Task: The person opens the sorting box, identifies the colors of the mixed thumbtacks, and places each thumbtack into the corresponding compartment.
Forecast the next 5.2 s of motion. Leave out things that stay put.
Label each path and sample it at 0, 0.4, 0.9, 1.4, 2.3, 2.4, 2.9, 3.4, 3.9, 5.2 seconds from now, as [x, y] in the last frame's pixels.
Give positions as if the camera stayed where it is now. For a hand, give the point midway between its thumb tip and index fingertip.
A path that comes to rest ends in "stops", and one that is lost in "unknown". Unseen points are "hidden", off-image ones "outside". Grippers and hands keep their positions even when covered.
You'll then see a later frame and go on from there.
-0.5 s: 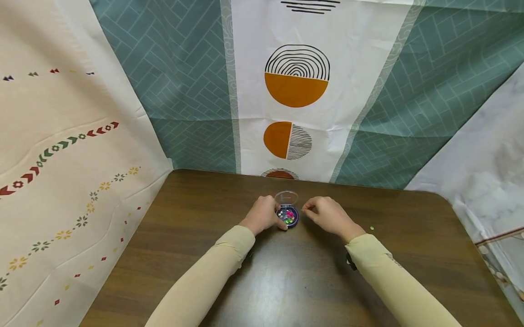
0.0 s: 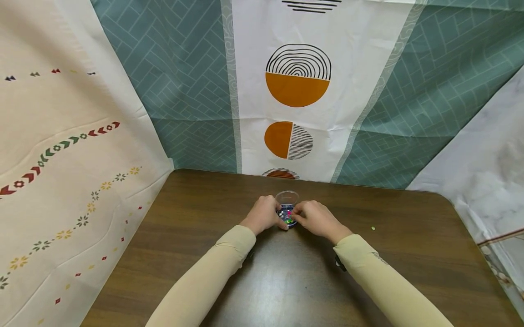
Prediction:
green thumbtack: [373, 228] [373, 228] [373, 228] [373, 228] [373, 228] [373, 228] [373, 227] [372, 227] [373, 227] [322, 210]
right hand: [290, 218] [289, 219] [301, 215] [343, 213] [373, 231] [373, 231] [372, 230] [371, 229] [371, 229] [318, 206]

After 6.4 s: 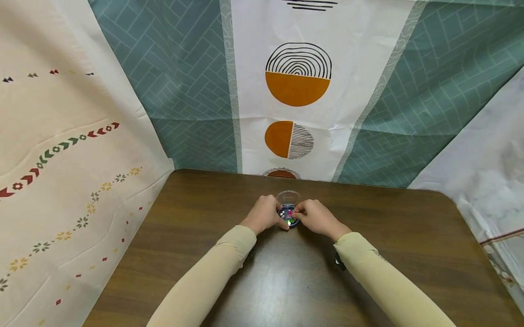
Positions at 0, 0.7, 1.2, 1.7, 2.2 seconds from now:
clear hinged lid of round thumbtack box: [288, 197] [289, 197] [289, 198] [290, 200] [289, 214]
right hand: [291, 217] [297, 199] [293, 190] [293, 196] [292, 206]

